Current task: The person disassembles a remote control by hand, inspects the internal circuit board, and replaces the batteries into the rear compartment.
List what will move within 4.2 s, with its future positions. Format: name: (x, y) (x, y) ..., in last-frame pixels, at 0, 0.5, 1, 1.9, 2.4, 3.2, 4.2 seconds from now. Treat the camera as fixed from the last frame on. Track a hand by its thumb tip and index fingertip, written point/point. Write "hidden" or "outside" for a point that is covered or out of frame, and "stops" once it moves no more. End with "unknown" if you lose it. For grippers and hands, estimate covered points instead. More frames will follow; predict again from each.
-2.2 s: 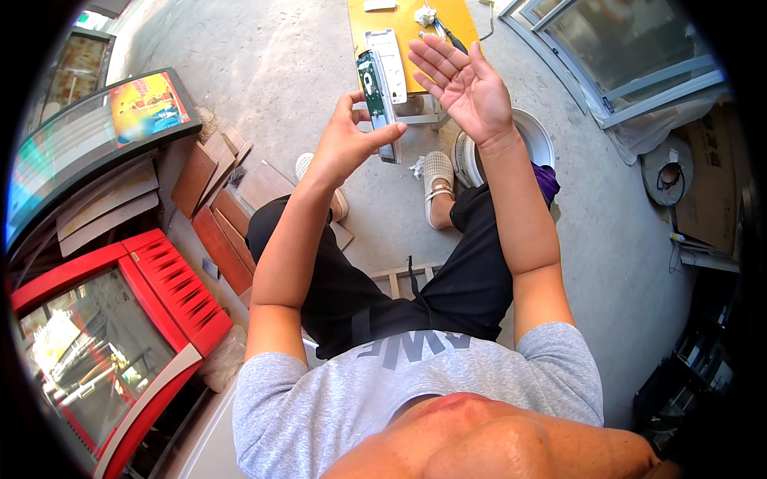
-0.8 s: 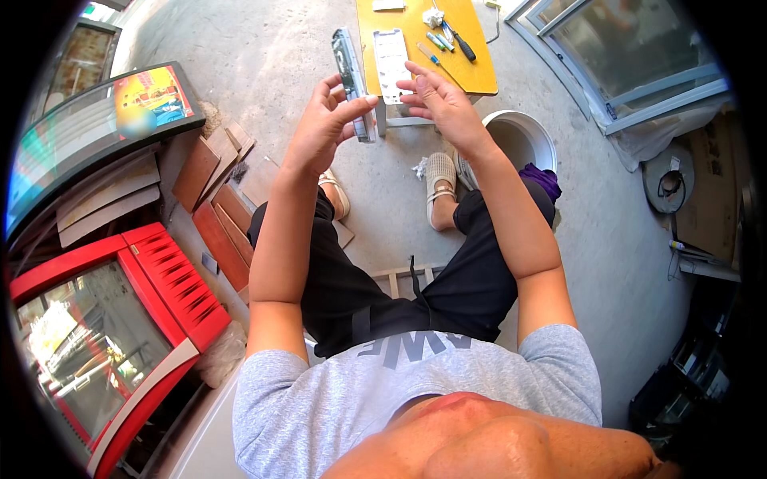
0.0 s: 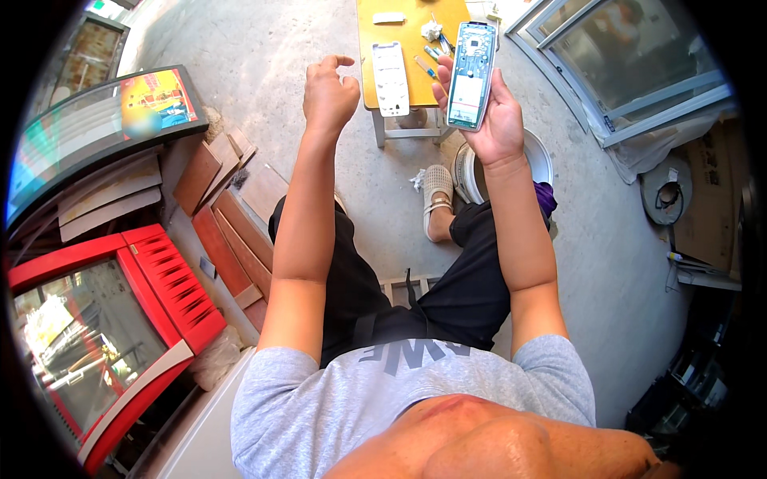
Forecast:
remote control front half with green circuit board: (471, 75) (486, 72) (480, 72) (450, 73) stops
white remote control back casing: (391, 78) (384, 75) (384, 85) (351, 102) (347, 108) stops
left hand: (353, 70)/(344, 62) (375, 67)/(365, 72) (374, 75)/(379, 73) (339, 83)/(361, 85) (299, 79)/(366, 89) (325, 89)/(363, 92) (294, 83)/(367, 89)
right hand: (497, 70)/(458, 53) (513, 67)/(475, 49) (509, 67)/(469, 50) (477, 62)/(437, 52) stops

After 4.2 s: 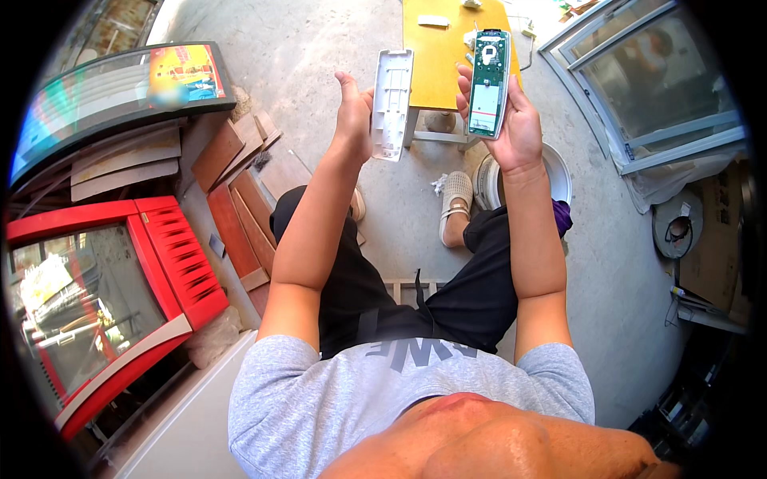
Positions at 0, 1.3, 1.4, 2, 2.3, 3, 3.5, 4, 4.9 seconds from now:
remote control front half with green circuit board: (489, 83) (482, 81) (483, 82) (459, 84) (440, 92) (422, 88) (421, 90) (420, 92) (420, 104)
white remote control back casing: (391, 104) (404, 96) (404, 93) (398, 95) (411, 99) (410, 96) (410, 96) (410, 97) (411, 107)
left hand: (337, 71)/(407, 87) (369, 69)/(414, 55) (362, 61)/(410, 52) (386, 71)/(398, 65) (405, 81)/(413, 67) (412, 91)/(412, 66) (413, 93)/(412, 68) (417, 97)/(412, 63) (416, 96)/(415, 76)
right hand: (516, 77)/(479, 62) (508, 76)/(474, 60) (507, 76)/(472, 61) (473, 81)/(451, 69) (447, 96)/(439, 72) (428, 115)/(429, 75) unknown

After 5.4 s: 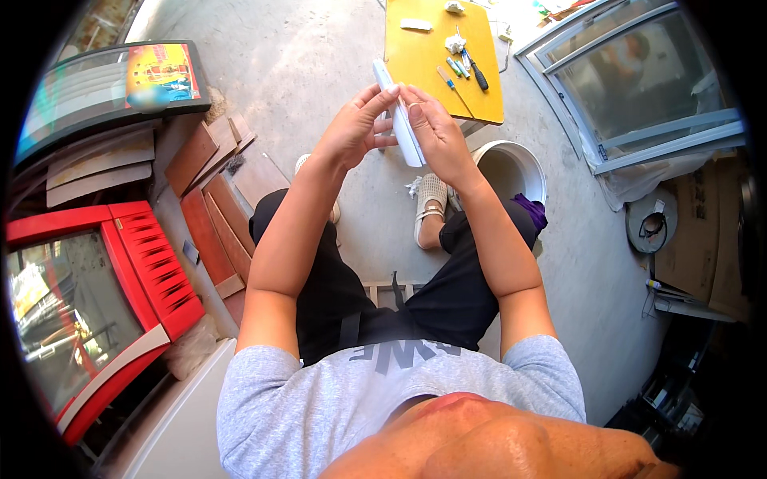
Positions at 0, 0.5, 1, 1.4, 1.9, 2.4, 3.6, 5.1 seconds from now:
remote control front half with green circuit board: (403, 113) (372, 87) (376, 83) (374, 81) (371, 80) (379, 83) (397, 71) (412, 72)
white remote control back casing: (395, 115) (369, 96) (371, 92) (369, 90) (367, 88) (376, 90) (395, 82) (412, 83)
left hand: (396, 88)/(398, 85) (343, 66)/(355, 75) (341, 62)/(366, 69) (340, 64)/(365, 68) (334, 61)/(363, 63) (342, 62)/(374, 75) (326, 56)/(344, 49) (347, 80)/(354, 71)
right hand: (412, 108)/(402, 89) (415, 116)/(407, 95) (421, 113)/(413, 94) (418, 113)/(411, 93) (412, 120)/(408, 93) (405, 121)/(414, 85) (444, 98)/(452, 80) (459, 98)/(468, 76)

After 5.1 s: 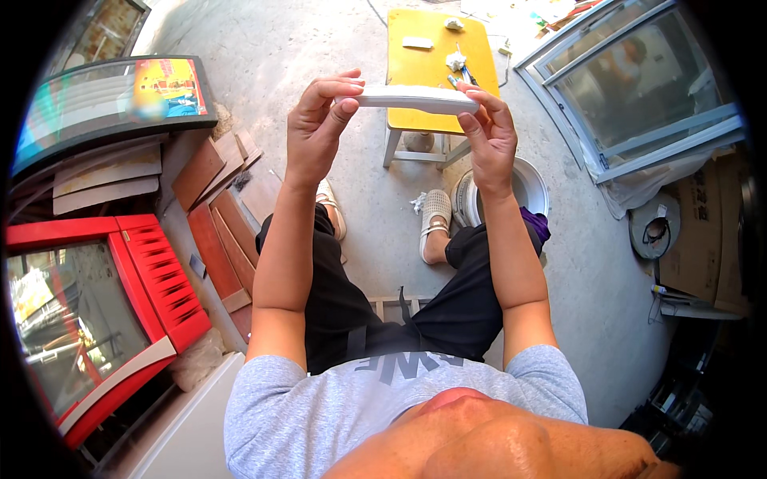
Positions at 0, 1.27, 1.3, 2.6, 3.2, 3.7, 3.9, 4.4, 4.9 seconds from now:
remote control front half with green circuit board: (415, 92) (410, 104) (411, 104) (425, 107) (423, 104) (426, 109) (426, 103) (421, 98) (420, 95)
white remote control back casing: (415, 103) (410, 114) (411, 114) (425, 118) (422, 113) (426, 117) (425, 111) (419, 108) (419, 103)
left hand: (352, 101)/(359, 92) (389, 121)/(385, 104) (388, 120)/(384, 104) (402, 125)/(396, 114) (403, 123)/(385, 95) (393, 120)/(379, 113) (386, 115)/(372, 108) (353, 107)/(344, 99) (358, 94)/(354, 76)
right hand: (460, 116)/(468, 94) (456, 121)/(463, 102) (456, 120)/(464, 100) (432, 127)/(449, 108) (440, 123)/(455, 103) (442, 122)/(456, 100) (443, 121)/(456, 93) (468, 122)/(475, 92) (464, 120)/(476, 95)

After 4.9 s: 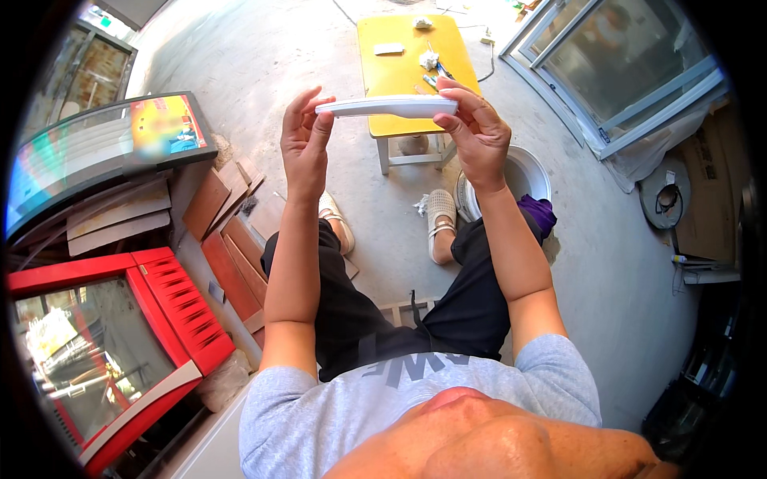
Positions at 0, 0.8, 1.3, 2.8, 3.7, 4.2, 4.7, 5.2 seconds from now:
remote control front half with green circuit board: (387, 102) (376, 116) (346, 124) (327, 108) (339, 99) (364, 105) (380, 113) (395, 118)
white remote control back casing: (387, 110) (374, 128) hidden (332, 100) (346, 90) (371, 90) (383, 97) (396, 98)
left hand: (329, 113)/(322, 95) (334, 109)/(337, 102) (322, 119)/(344, 111) (296, 111)/(318, 87) (320, 106)/(340, 83) (351, 115)/(368, 93) (372, 128)/(379, 104) (376, 126)/(383, 107)
right hand: (434, 118)/(442, 91) (397, 145)/(397, 127) (375, 166)/(360, 163) (364, 132)/(363, 100) (377, 107)/(380, 81) (387, 105)/(384, 87) (402, 107)/(389, 89) (421, 101)/(398, 87)

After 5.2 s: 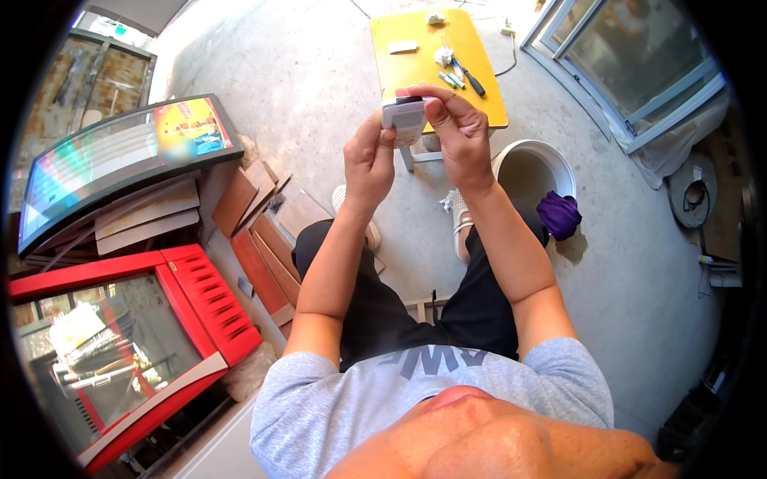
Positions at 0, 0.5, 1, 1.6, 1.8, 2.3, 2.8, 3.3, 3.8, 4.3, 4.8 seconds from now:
remote control front half with green circuit board: (406, 121) (412, 122) (422, 127) (419, 114) (411, 119) (409, 126) (411, 132) (401, 95) (407, 83) (416, 81) (426, 80)
white remote control back casing: (406, 101) (411, 114) (418, 118) (417, 106) (408, 112) (407, 118) (410, 126) (404, 111) (411, 100) (420, 98) (430, 97)
left hand: (390, 129)/(396, 108) (399, 134)/(401, 110) (411, 136)/(411, 115) (399, 132)/(392, 109) (394, 134)/(386, 108) (399, 136)/(392, 114) (399, 138)/(392, 120) (373, 120)/(372, 97) (387, 126)/(369, 91) (394, 122)/(367, 90) (392, 118)/(387, 101)
right hand: (429, 104)/(406, 90) (423, 118)/(414, 101) (428, 116)/(422, 107) (464, 99)/(462, 73) (435, 125)/(439, 91) (426, 130)/(423, 108) (424, 135)/(422, 118) (429, 129)/(429, 104) (461, 95)/(456, 74) (462, 98)/(463, 76) (470, 93)/(470, 78)

